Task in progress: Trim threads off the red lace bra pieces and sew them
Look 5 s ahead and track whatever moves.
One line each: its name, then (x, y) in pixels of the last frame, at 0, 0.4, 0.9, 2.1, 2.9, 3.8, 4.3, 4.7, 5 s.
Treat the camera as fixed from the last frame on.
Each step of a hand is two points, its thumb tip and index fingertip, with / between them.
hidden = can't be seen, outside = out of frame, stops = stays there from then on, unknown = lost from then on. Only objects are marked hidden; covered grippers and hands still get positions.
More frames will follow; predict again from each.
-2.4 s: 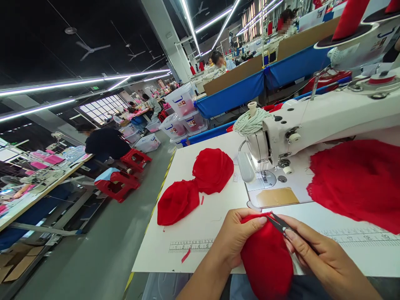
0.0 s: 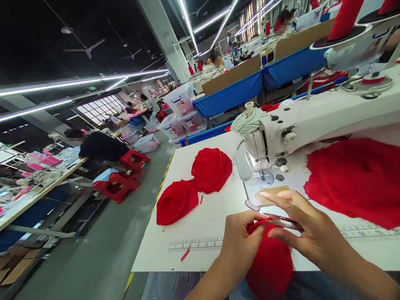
red lace bra piece: (271, 260) (269, 257) (268, 259) (263, 255) (264, 256) (264, 256) (264, 257) (263, 258) (265, 255)
black thread snips: (289, 223) (299, 219) (287, 222) (285, 210) (280, 230) (281, 230) (281, 231) (280, 229) (290, 214)
left hand: (266, 226)/(279, 226) (267, 220)/(273, 224) (267, 225)/(274, 228) (254, 210)/(256, 221) (272, 222)/(264, 223) (272, 222)/(264, 225) (271, 223)/(263, 225) (276, 227)/(265, 229) (275, 225)/(266, 225)
right hand: (272, 224)/(261, 201) (280, 209)/(277, 216) (282, 216)/(278, 225) (270, 211)/(269, 222) (278, 233)/(256, 212) (276, 236)/(255, 214) (275, 235)/(256, 214) (274, 232)/(258, 216) (283, 217)/(270, 203)

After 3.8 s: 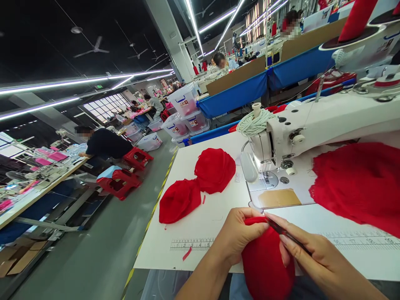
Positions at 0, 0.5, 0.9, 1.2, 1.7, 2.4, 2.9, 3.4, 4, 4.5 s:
black thread snips: (285, 233) (285, 234) (284, 233) (296, 218) (288, 233) (287, 233) (287, 232) (288, 232) (289, 237) (308, 233)
left hand: (277, 225)/(268, 227) (276, 226)/(267, 228) (281, 230)/(269, 232) (280, 228)/(270, 227) (274, 220)/(271, 220) (275, 221)/(270, 221) (274, 220)/(270, 221) (277, 222)/(270, 222) (278, 224)/(272, 224) (277, 223)/(275, 221)
right hand: (281, 239)/(259, 216) (280, 238)/(259, 216) (279, 235)/(262, 218) (289, 221)/(274, 205) (285, 238)/(266, 214) (283, 235)/(266, 218) (285, 234)/(266, 214) (283, 232)/(265, 220) (289, 239)/(270, 228) (287, 227)/(286, 226)

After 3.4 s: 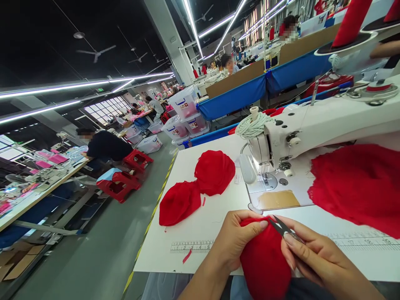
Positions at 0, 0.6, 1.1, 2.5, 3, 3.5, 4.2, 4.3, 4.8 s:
black thread snips: (287, 233) (287, 238) (306, 233) (301, 218) (292, 236) stops
left hand: (275, 223)/(269, 223) (276, 225)/(271, 225) (275, 224)/(274, 222) (279, 223)/(274, 227) (276, 219)/(280, 223) (276, 219)/(284, 226) (276, 220)/(284, 230) (275, 221)/(283, 229) (275, 220)/(284, 237)
right hand: (281, 233)/(265, 221) (287, 239)/(269, 229) (286, 228)/(284, 227) (285, 210)/(280, 213) (283, 237)/(268, 216) (283, 238)/(266, 216) (284, 239)/(268, 219) stops

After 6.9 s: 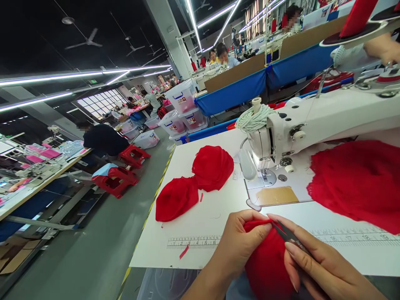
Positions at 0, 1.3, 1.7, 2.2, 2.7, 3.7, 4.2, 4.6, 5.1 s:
black thread snips: (291, 238) (292, 237) (293, 237) (293, 237) (291, 237) (289, 238) (293, 240) (298, 232) (305, 222)
right hand: (283, 240)/(266, 219) (281, 237)/(263, 221) (282, 237)/(265, 219) (285, 237)/(266, 220) (293, 242)/(262, 219) (285, 239)/(265, 217) (285, 236)/(269, 219) unknown

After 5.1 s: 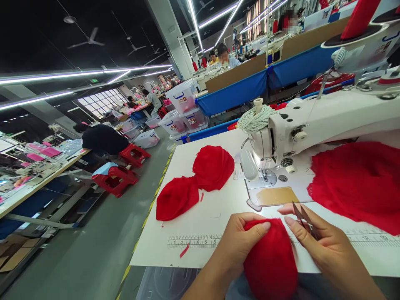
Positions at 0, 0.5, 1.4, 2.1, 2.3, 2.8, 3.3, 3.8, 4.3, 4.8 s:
red lace bra piece: (271, 259) (272, 263) (275, 264) (283, 264) (283, 261) (282, 249) (256, 244) (264, 248) (255, 249) (253, 243)
black thread snips: (305, 222) (299, 229) (296, 226) (304, 229) (305, 229) (308, 220) (301, 213) (288, 216) stops
left hand: (276, 224)/(276, 228) (279, 227)/(283, 232) (272, 230)/(280, 231) (282, 222)/(277, 222) (282, 219)/(272, 220) (270, 215)/(256, 195) (256, 202)/(251, 206) (267, 206)/(266, 202) (254, 198)/(255, 196) (248, 200)/(248, 192)
right hand: (284, 217)/(276, 211) (276, 222)/(278, 229) (279, 224)/(279, 222) (285, 219)/(284, 227) (283, 217)/(282, 223) (286, 211)/(284, 214) (283, 210)/(280, 214) (271, 216)/(271, 218) (264, 227)/(257, 213) (266, 213)/(268, 221)

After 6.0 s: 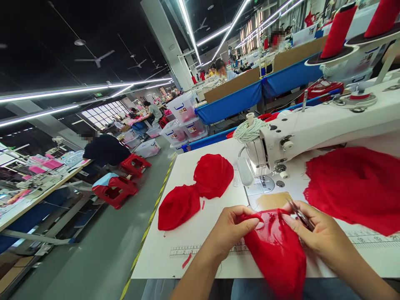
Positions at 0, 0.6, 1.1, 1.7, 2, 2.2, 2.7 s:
red lace bra piece: (277, 249) (279, 257) (278, 254) (278, 257) (279, 258) (275, 257) (271, 253)
black thread snips: (302, 217) (294, 220) (304, 226) (294, 223) (295, 223) (295, 227) (291, 221)
left hand: (263, 222)/(260, 223) (272, 224)/(275, 226) (269, 221)/(272, 219) (266, 220)/(265, 226) (266, 217)/(274, 222) (260, 212)/(268, 216) (253, 211)/(259, 216)
right hand: (285, 214)/(284, 214) (274, 214)/(278, 223) (287, 217)/(303, 242) (273, 220)/(286, 233) (271, 223)/(283, 232) (272, 228)/(268, 220) (272, 217)/(278, 231)

